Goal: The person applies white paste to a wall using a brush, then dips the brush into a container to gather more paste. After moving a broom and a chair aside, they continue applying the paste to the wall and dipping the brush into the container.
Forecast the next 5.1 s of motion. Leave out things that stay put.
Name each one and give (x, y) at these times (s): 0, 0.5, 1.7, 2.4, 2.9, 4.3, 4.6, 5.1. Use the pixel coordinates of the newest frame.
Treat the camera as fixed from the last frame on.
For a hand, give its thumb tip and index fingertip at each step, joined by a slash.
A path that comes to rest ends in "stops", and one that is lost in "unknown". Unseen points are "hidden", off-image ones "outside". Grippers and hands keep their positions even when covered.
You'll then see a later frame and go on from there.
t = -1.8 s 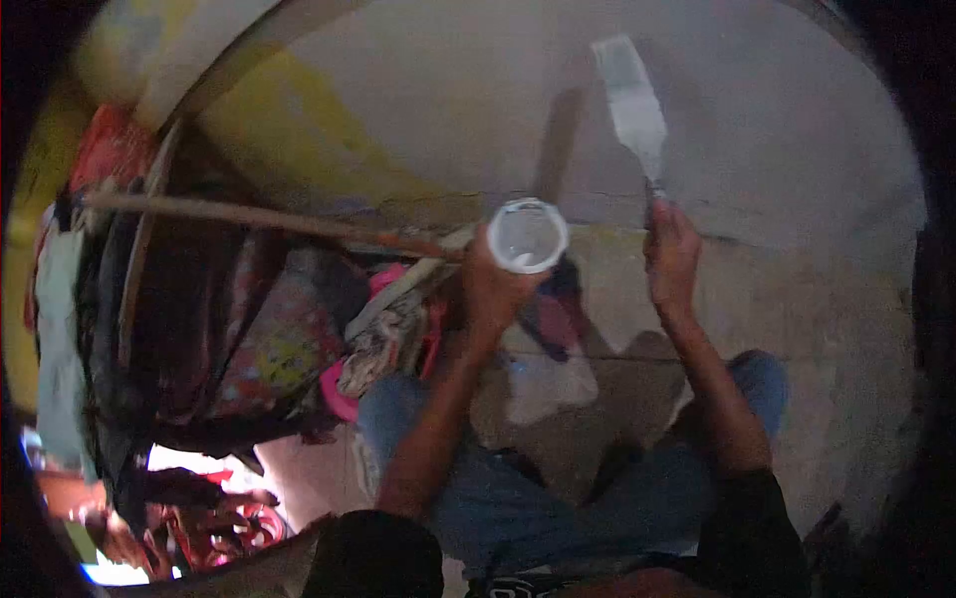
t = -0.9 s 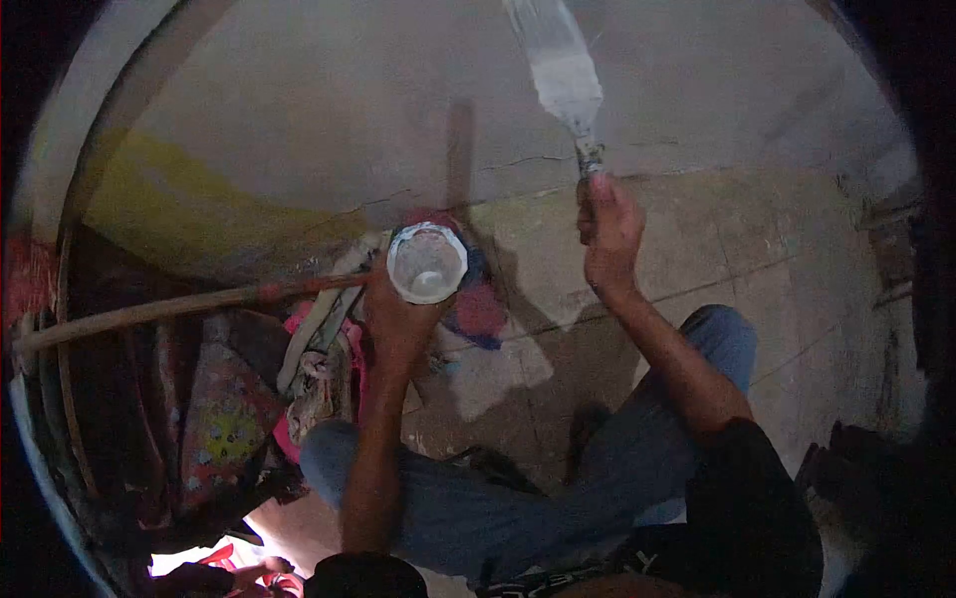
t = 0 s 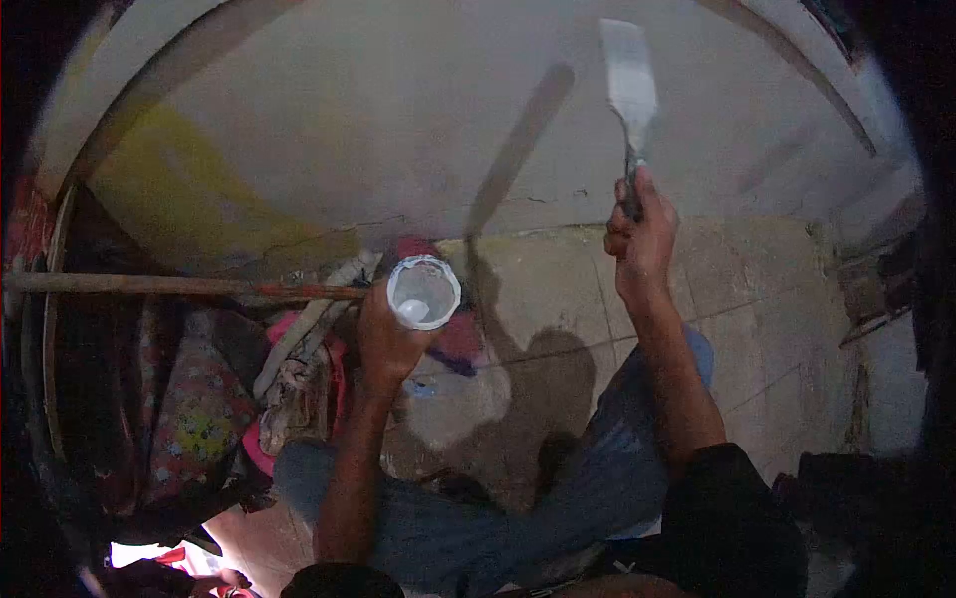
paint brush: (635, 108) (628, 124) (575, 218) (618, 227) (612, 252) (539, 271) (601, 157) (596, 185)
left hand: (438, 317)/(404, 274) (442, 322)/(402, 275) (444, 312)/(405, 272) (446, 320)/(400, 278) (452, 327)/(409, 282) (425, 313)/(383, 267) stops
right hand: (643, 170)/(622, 191) (645, 171)/(623, 189) (608, 257)/(597, 280) (633, 280)/(613, 304) (616, 284)/(600, 298) (556, 283)/(545, 302) (610, 227)/(587, 250) (613, 259)/(595, 278)

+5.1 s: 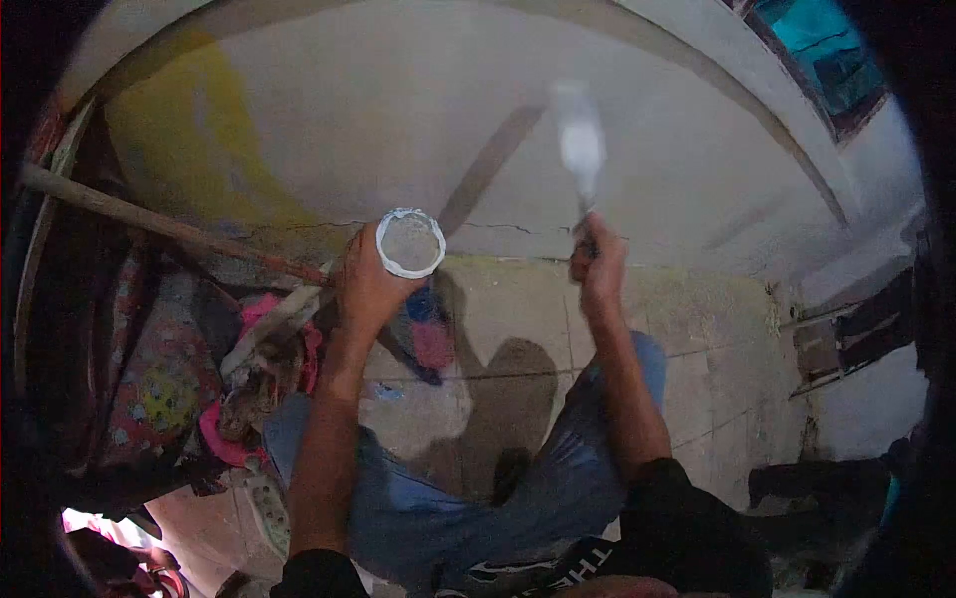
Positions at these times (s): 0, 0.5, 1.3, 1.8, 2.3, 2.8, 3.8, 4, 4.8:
paint brush: (583, 155) (565, 209) (586, 211) (565, 242) (613, 152) (664, 153) (577, 228) (523, 257) (540, 294)
right hand: (597, 213)/(581, 231) (577, 235)/(564, 250) (596, 239)/(582, 250) (576, 258)/(568, 273) (622, 197)/(604, 214) (666, 203)/(644, 217) (580, 246)/(567, 262) (546, 276)/(538, 293) (602, 320)/(603, 302)

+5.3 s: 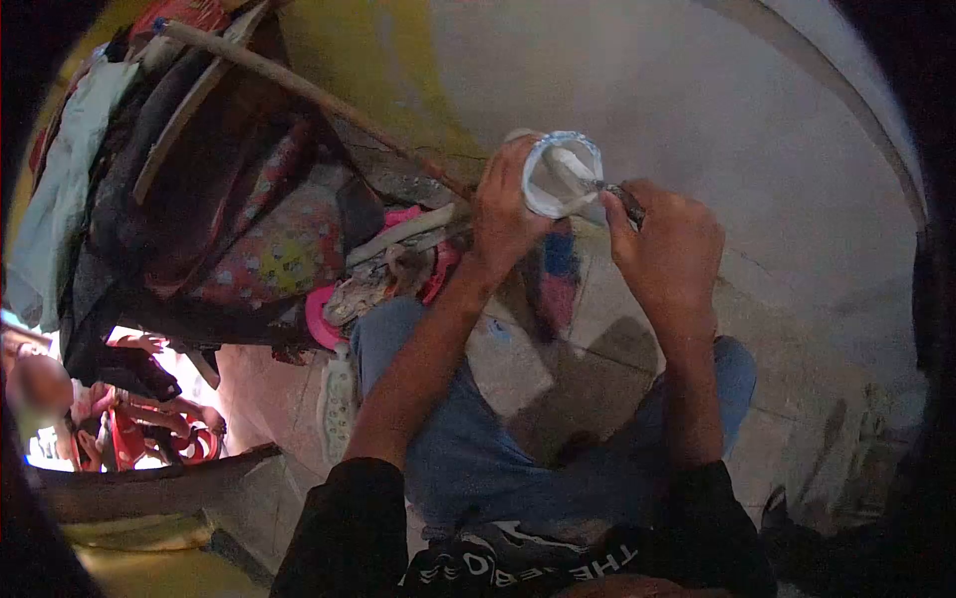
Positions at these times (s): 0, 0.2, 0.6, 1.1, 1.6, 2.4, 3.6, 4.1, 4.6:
small white paste container: (559, 176) (561, 176) (554, 176) (506, 144) (508, 143) (498, 140) (434, 117) (442, 122) (448, 121)
paint brush: (583, 175) (572, 176) (562, 171) (550, 157) (564, 168) (568, 111) (575, 108) (547, 8) (563, 169)
left hand: (563, 194)/(538, 137) (554, 191)/(539, 139) (552, 192)/(533, 138) (522, 167)/(480, 123) (523, 168)/(487, 121) (518, 159)/(472, 131) (466, 131)/(409, 112) (471, 144)/(413, 116) (468, 146)/(420, 117)
right hand: (610, 199)/(630, 204) (593, 193)/(612, 200) (577, 182)/(594, 191) (601, 169)/(613, 175) (603, 193)/(623, 197) (572, 159)/(579, 172) (572, 152)/(583, 157) (550, 65)/(555, 83) (570, 191)/(570, 206)

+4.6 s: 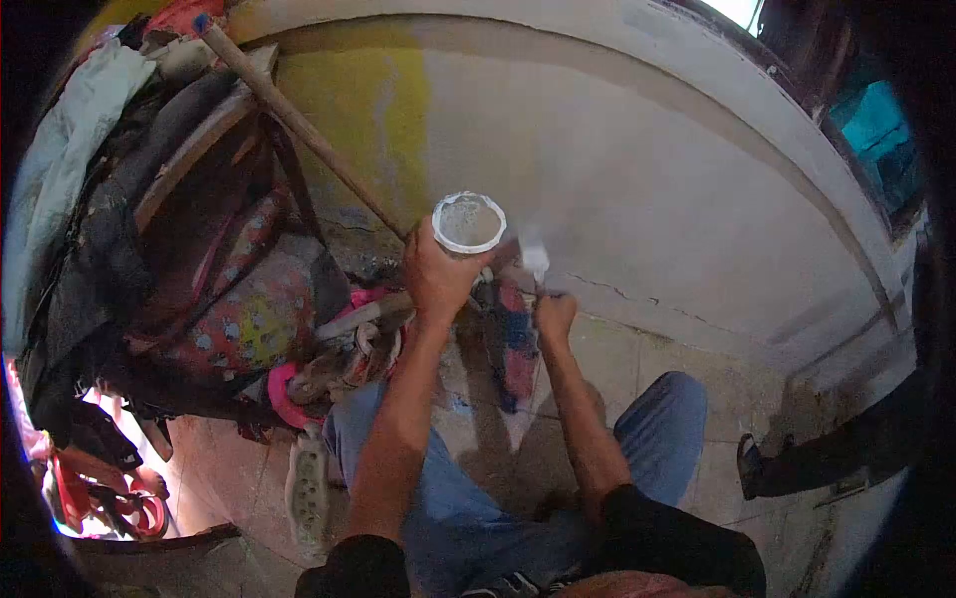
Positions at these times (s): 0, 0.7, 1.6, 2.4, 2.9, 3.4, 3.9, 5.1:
paint brush: (535, 265) (524, 260) (557, 226) (570, 230) (545, 273) (578, 151) (521, 291) (583, 122)
left hand: (485, 248)/(443, 215) (491, 244)/(444, 211) (501, 246)/(445, 218) (502, 258)/(445, 219) (491, 253)/(443, 210) stops
right hand: (540, 284)/(540, 297) (529, 276)/(533, 284) (563, 253)/(561, 261) (574, 255)/(569, 266) (550, 295)/(549, 302) (574, 199)/(576, 206) (522, 306)/(522, 319) (587, 169)/(569, 176)

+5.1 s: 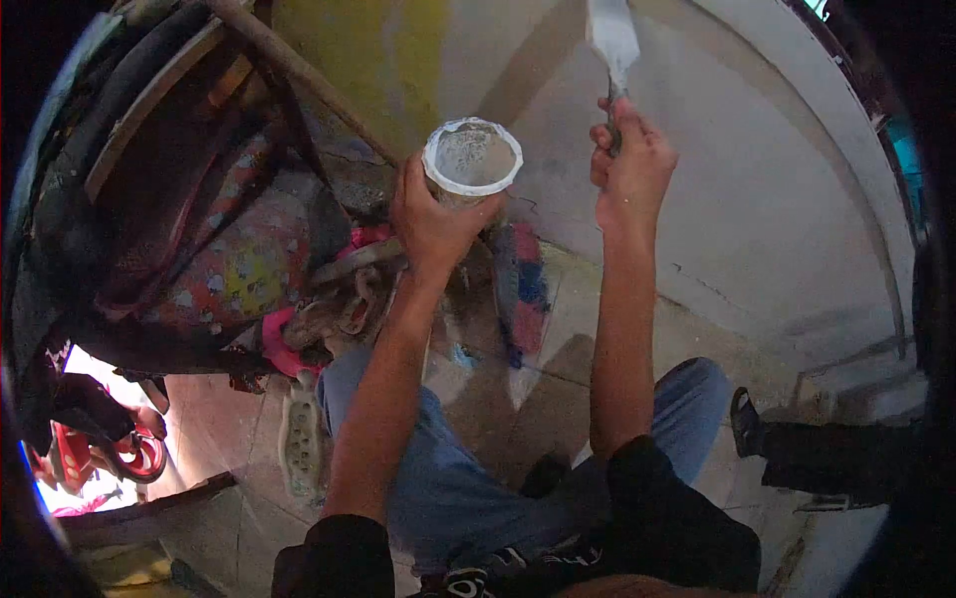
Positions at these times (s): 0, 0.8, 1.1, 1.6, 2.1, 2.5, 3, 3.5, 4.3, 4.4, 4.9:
small white paste container: (472, 160) (467, 158) (472, 161) (531, 154) (532, 160) (521, 158) (449, 130) (467, 134) (385, 167) (380, 187) (162, 242)
paint brush: (615, 48) (568, 72) (553, 129) (556, 157) (557, 168) (550, 164) (473, 139) (493, 139) (405, 158) (395, 175) (155, 235)
wooden-handled broom: (356, 123) (356, 123) (356, 123) (356, 123) (356, 123) (356, 123) (356, 123) (356, 123) (356, 123) (356, 123) (222, 98)
left hand: (499, 189)/(441, 145) (485, 190)/(436, 143) (488, 191)/(444, 137) (546, 190)/(507, 121) (544, 201)/(508, 130) (535, 191)/(499, 124) (476, 160)/(461, 121) (464, 117)/(433, 76) (410, 184)/(363, 156) (406, 201)/(351, 176) (185, 240)/(154, 237)
right hand: (617, 103)/(595, 109) (595, 114)/(587, 137) (614, 170)/(630, 195) (599, 164)/(613, 158) unknown

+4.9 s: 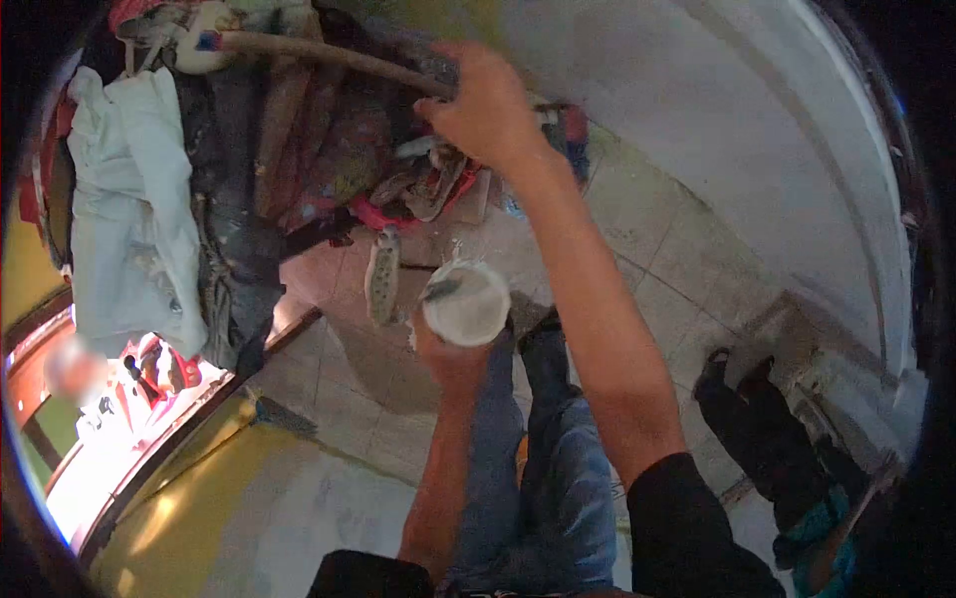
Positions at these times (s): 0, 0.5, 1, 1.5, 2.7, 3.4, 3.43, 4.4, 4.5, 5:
small white paste container: (466, 303) (417, 361) (463, 417) (443, 414) (502, 282) (584, 96) (580, 91) (567, 54) (573, 54) (576, 51)
paint brush: (447, 290) (389, 354) (438, 410) (426, 414) (498, 260) (582, 86) (580, 84) (571, 42) (576, 45) (586, 54)
wooden-handled broom: (433, 85) (427, 78) (536, 102) (540, 157) (356, 203) (356, 203) (356, 203) hidden hidden hidden
left hand: (503, 315)/(440, 286) (462, 358)/(379, 347) (501, 414)/(428, 407) (478, 406)/(409, 408) (539, 300)/(460, 257) (605, 114)/(557, 75) (603, 106)/(557, 68) (575, 70)/(547, 38) (578, 69)/(552, 36) (583, 65)/(555, 31)
right hand: (426, 88)/(441, 45) (370, 87)/(368, 54) (502, 78)/(504, 41) (516, 178)/(503, 149) unknown

